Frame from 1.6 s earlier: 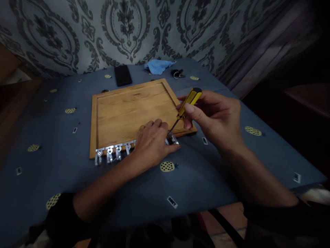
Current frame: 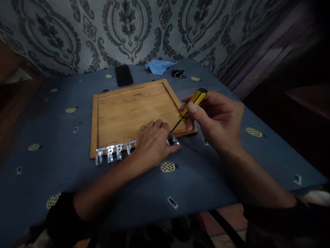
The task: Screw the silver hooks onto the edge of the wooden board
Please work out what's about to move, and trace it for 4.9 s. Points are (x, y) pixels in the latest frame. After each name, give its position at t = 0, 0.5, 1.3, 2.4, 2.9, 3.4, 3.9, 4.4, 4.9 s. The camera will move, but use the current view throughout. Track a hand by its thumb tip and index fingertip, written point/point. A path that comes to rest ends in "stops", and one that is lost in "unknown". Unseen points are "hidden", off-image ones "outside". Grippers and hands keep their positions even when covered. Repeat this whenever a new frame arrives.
right hand: (182, 106)/(183, 105) (182, 108)/(191, 108) (185, 104)/(193, 107) (184, 108)/(190, 111) (182, 107)/(183, 106) (187, 103)/(194, 104) (183, 106)/(190, 109) (181, 110)/(191, 112) (184, 108)/(184, 109)

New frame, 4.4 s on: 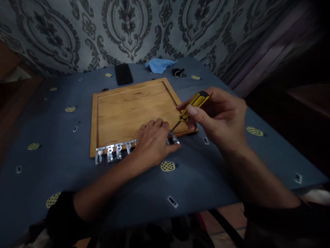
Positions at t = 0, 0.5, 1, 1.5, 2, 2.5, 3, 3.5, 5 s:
right hand: (182, 108)/(191, 110) (184, 107)/(185, 107) (191, 101)/(197, 107) (186, 105)/(195, 110) (180, 112)/(192, 111) (179, 113)/(186, 111) (186, 109)/(186, 108) (178, 114)/(191, 112) (182, 110)/(186, 108)

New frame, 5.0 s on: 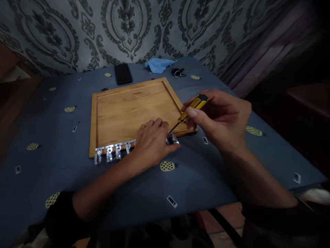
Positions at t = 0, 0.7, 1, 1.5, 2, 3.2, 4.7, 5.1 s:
yellow and black screwdriver: (188, 112) (188, 112) (203, 107) (192, 110) (189, 111) (198, 108) (187, 116) (188, 113)
right hand: (181, 110)/(186, 108) (176, 111)/(189, 110) (200, 99)/(206, 100) (183, 105)/(198, 109) (181, 106)/(192, 108) (197, 100)/(197, 100) (176, 121)/(182, 114) (181, 112)/(184, 110)

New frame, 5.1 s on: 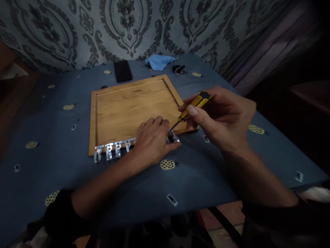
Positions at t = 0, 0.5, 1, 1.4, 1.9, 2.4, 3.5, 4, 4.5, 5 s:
right hand: (182, 109)/(186, 107) (182, 105)/(189, 108) (177, 110)/(194, 109) (175, 110)/(189, 104) (177, 112)/(185, 107) (177, 107)/(191, 111) (180, 102)/(198, 106) (177, 105)/(192, 109) (182, 107)/(184, 104) (175, 110)/(191, 111)

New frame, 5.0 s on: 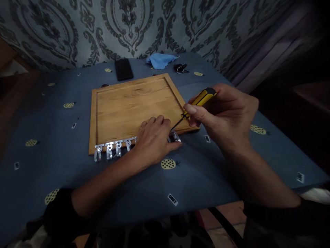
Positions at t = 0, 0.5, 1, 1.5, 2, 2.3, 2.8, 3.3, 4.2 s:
right hand: (177, 108)/(194, 109) (176, 108)/(201, 108) (179, 108)/(189, 106) (187, 98)/(199, 107) (182, 105)/(195, 109) (180, 110)/(190, 111) (181, 113)/(186, 111) (177, 109)/(191, 110) (185, 100)/(197, 106)

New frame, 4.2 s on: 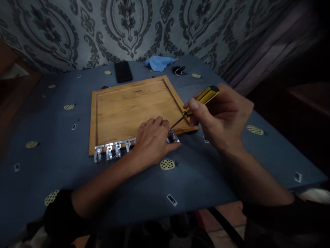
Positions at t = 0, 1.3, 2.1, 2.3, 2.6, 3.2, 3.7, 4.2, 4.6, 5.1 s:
yellow and black screwdriver: (194, 107) (191, 110) (190, 108) (189, 108) (189, 109) (189, 107) (188, 108) (188, 109) (203, 100) (189, 107)
right hand: (182, 102)/(194, 107) (182, 105)/(185, 110) (181, 110)/(182, 107) (176, 111)/(183, 110) (175, 109)/(187, 112) (176, 109)/(180, 109) (173, 112)/(180, 110) (174, 110)/(180, 113) (198, 93)/(194, 95) (181, 106)/(180, 105)

